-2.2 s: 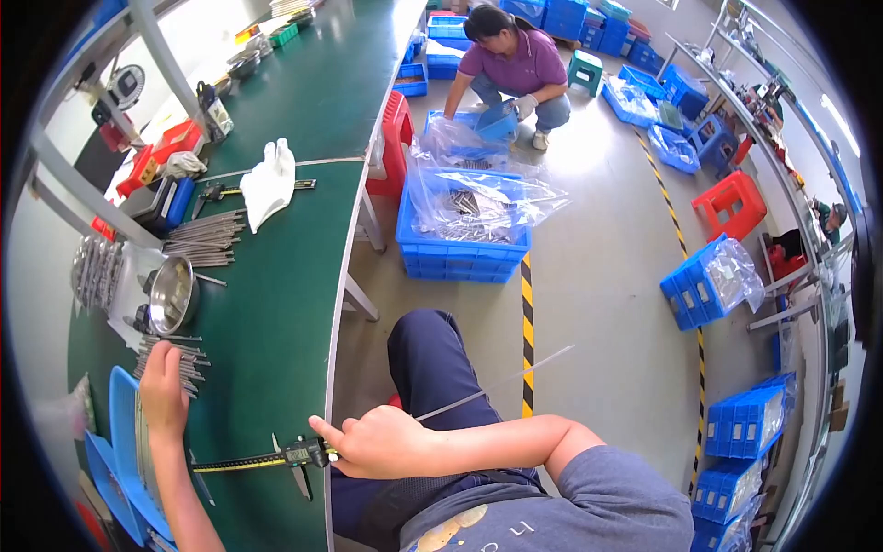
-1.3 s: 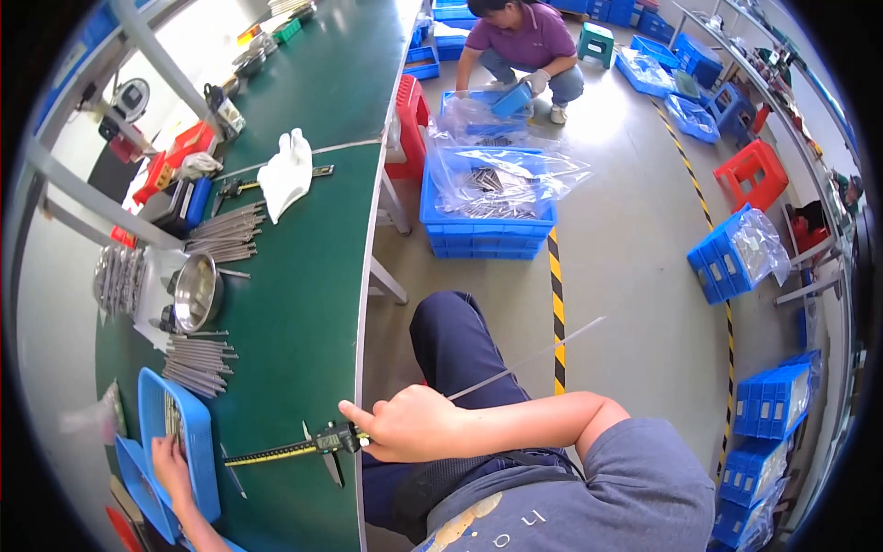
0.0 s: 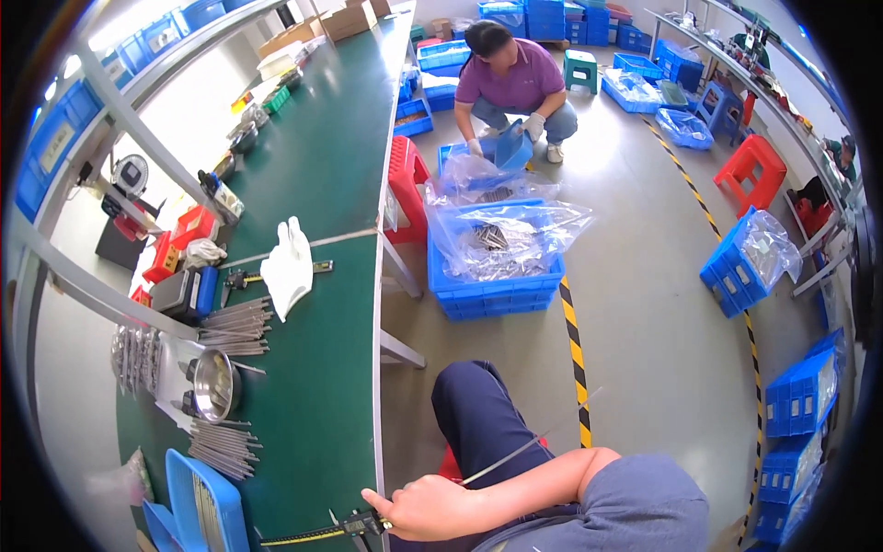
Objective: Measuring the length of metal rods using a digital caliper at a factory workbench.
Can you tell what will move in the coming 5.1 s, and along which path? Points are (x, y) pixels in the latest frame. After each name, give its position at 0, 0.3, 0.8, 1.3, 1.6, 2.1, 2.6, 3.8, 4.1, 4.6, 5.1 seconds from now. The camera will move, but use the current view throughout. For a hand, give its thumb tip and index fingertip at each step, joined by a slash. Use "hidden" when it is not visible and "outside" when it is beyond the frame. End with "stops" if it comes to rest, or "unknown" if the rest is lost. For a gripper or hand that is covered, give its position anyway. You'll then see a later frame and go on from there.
digital caliper: (335, 531) (331, 526) (340, 533) (363, 481) (368, 475) (371, 478) (370, 494) (370, 516) (372, 496) (363, 491) (339, 519)
thin metal rod: hidden hidden outside outside (353, 551) (353, 550) outside outside (269, 547) outside hidden
left hand: outside outside outside outside outside outside outside/(365, 551) outside (273, 551)/(265, 546) (219, 551)/(213, 548) outside
right hand: (391, 526)/(364, 490) (390, 524)/(363, 485) (414, 516)/(409, 488) (459, 484)/(450, 462) (467, 480)/(458, 458) (470, 481)/(463, 460) (470, 497)/(457, 478) (454, 517)/(455, 492) (463, 495)/(458, 474) (463, 480)/(461, 463) (407, 509)/(376, 472)

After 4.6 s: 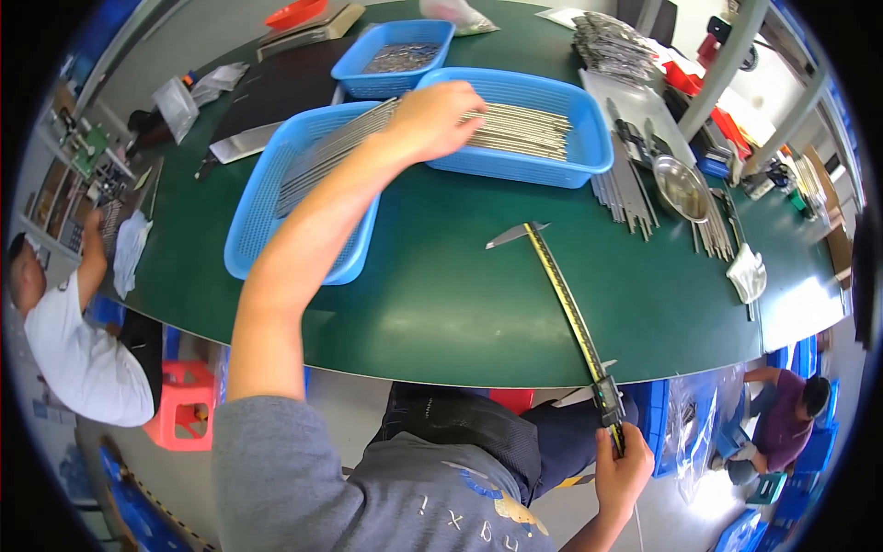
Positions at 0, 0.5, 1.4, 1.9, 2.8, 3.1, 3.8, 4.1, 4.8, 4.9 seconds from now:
digital caliper: (578, 328) (582, 315) (583, 335) (590, 337) (575, 350) (573, 347) (585, 301) (590, 310) stops
thin metal rod: hidden hidden (536, 334) (541, 323) (525, 323) (524, 319) (684, 240) (703, 202) (694, 188) hidden
left hand: (476, 122)/(474, 114) (317, 176)/(314, 165) (537, 365)/(546, 361) (541, 359)/(549, 351) (525, 339)/(545, 336) (520, 334)/(544, 331) (680, 237)/(696, 246) (698, 191)/(706, 203) (688, 176)/(697, 184) (687, 170)/(699, 177)
right hand: (604, 434)/(620, 432) (584, 384)/(616, 353) (607, 434)/(629, 420) (612, 441)/(634, 428) (589, 434)/(610, 440) (586, 433)/(612, 432) (590, 361)/(602, 344) (593, 333)/(584, 339) (589, 341)/(587, 340) (589, 341)/(587, 340)

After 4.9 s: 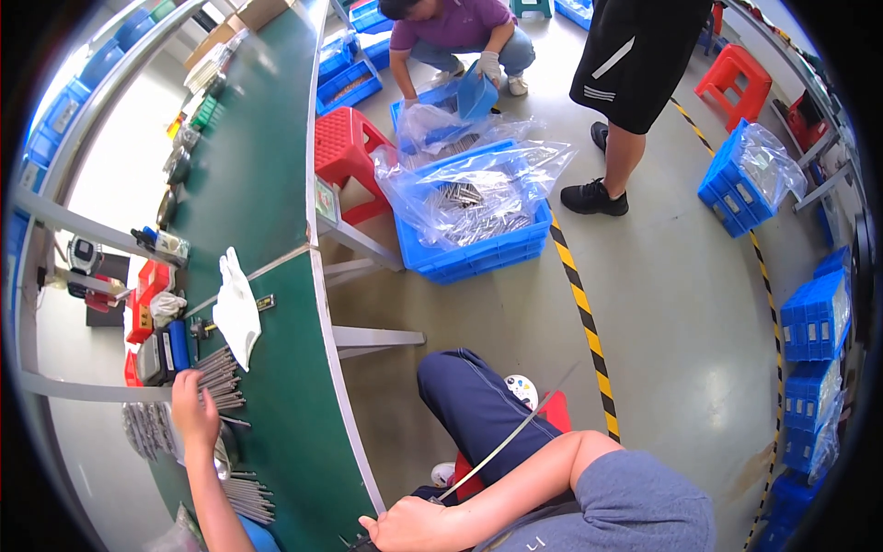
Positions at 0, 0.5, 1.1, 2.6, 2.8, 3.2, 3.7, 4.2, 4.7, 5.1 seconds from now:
digital caliper: (356, 545) hidden hidden hidden hidden hidden (361, 511) (367, 495) (374, 505) (382, 501)
left hand: (196, 397)/(193, 379) outside outside (189, 514)/(186, 511) (186, 496)/(182, 492) (193, 478)/(190, 475) outside outside outside outside
right hand: (382, 541)/(384, 529) (385, 546)/(390, 534) outside/(396, 543) (383, 546)/(386, 534) (380, 544)/(384, 532) (393, 544)/(391, 529) (418, 493)/(379, 460) (439, 492)/(415, 469) (456, 502)/(439, 487) (465, 498)/(449, 483)

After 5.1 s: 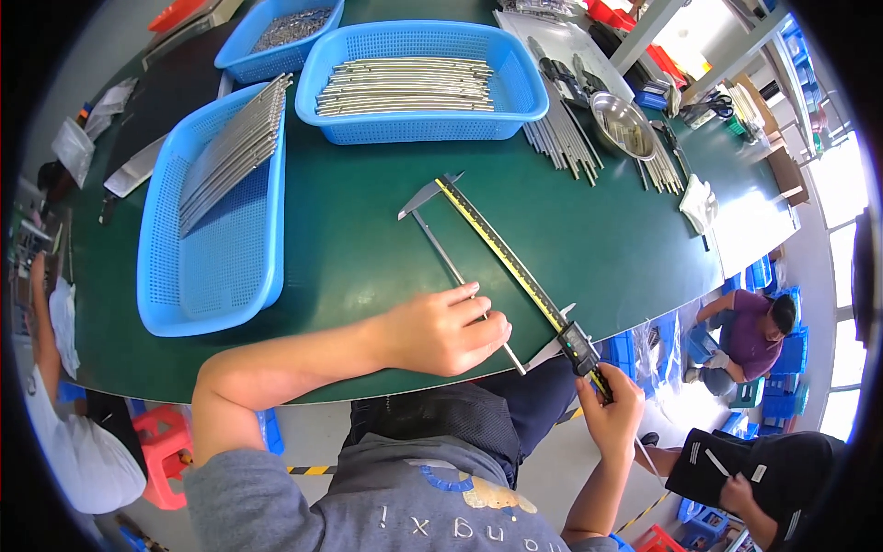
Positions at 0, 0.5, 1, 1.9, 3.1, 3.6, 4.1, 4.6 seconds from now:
digital caliper: (531, 284) (531, 280) (528, 285) (518, 298) (504, 271) (504, 273) (500, 271) (509, 289)
thin metal rod: (469, 291) (465, 288) (465, 286) (457, 287) (380, 64) hidden hidden hidden
left hand: (491, 339)/(493, 325) (487, 340)/(489, 325) (476, 332)/(495, 319) (465, 320)/(489, 311) (369, 54)/(378, 50) (201, 160)/(206, 145) (198, 158)/(189, 154) (442, 320)/(465, 317)
right hand: (578, 382)/(597, 370) (578, 380)/(598, 366) (576, 387)/(597, 371) (559, 387)/(583, 386) (524, 347)/(556, 312) (520, 346)/(551, 310) (520, 349)/(548, 311) (551, 372)/(579, 336)

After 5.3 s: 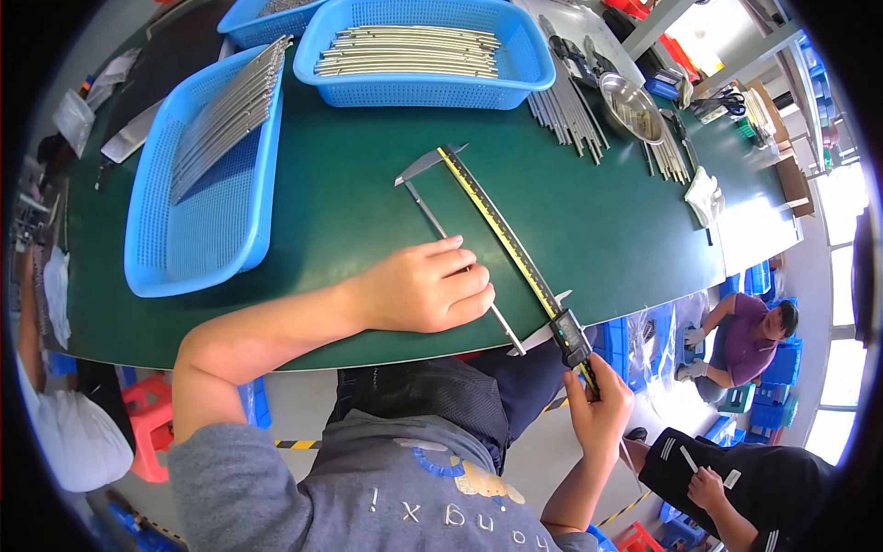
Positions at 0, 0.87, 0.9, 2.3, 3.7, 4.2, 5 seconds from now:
digital caliper: (527, 266) (520, 272) (520, 273) (515, 264) (520, 271) (520, 271) (510, 280)
thin metal rod: (466, 266) (453, 262) (453, 262) (412, 56) hidden hidden hidden
thin metal rod: hidden hidden hidden hidden (461, 276) (454, 269) (444, 264)
left hand: (469, 298)/(480, 289) (447, 280)/(467, 273) (448, 279)/(467, 273) (398, 55)/(406, 53) (463, 313)/(484, 305) (463, 308)/(481, 300) (442, 292)/(469, 285)
right hand: (565, 375)/(591, 355) (560, 379)/(583, 368) (559, 379)/(583, 370) (557, 371)/(579, 366) (560, 375)/(584, 366) (562, 378)/(586, 369) (548, 376)/(571, 380)

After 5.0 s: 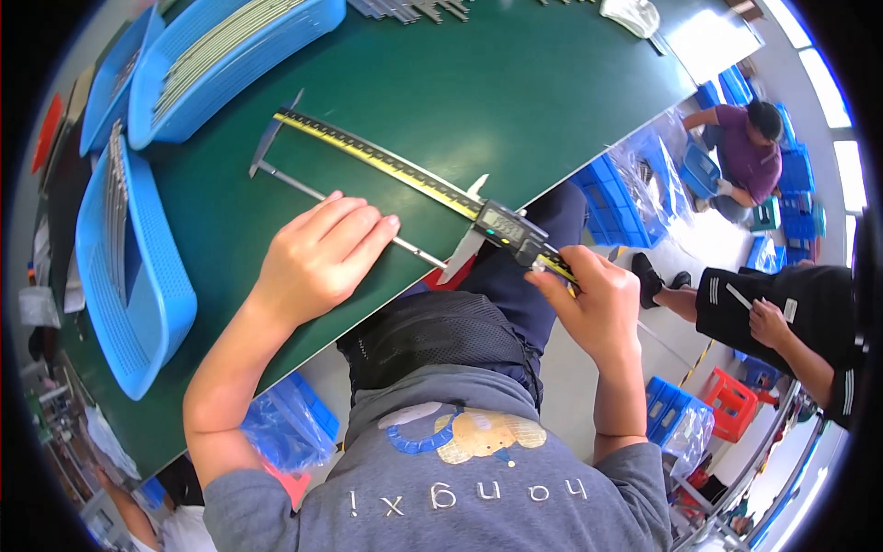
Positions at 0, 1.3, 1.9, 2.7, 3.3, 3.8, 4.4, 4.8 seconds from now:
digital caliper: (439, 190) (434, 192) (437, 178) (457, 172) (447, 184) (448, 179) (449, 185) (442, 193)
thin metal rod: hidden hidden (89, 228) (371, 221) (361, 219) (371, 217) (363, 219) (359, 223)
left hand: (366, 243)/(387, 222) (145, 140)/(147, 130) (101, 240)/(94, 230) (386, 244)/(391, 226) (360, 235)/(380, 213) (374, 238)/(393, 217) (363, 232)/(382, 213) (356, 234)/(376, 215)
right hand: (530, 275)/(562, 268) (524, 272)/(550, 261) (533, 261)/(555, 239) (558, 269)/(578, 251) (544, 279)/(568, 258) (553, 281)/(568, 257) (552, 284)/(568, 260) (538, 285)/(566, 271)

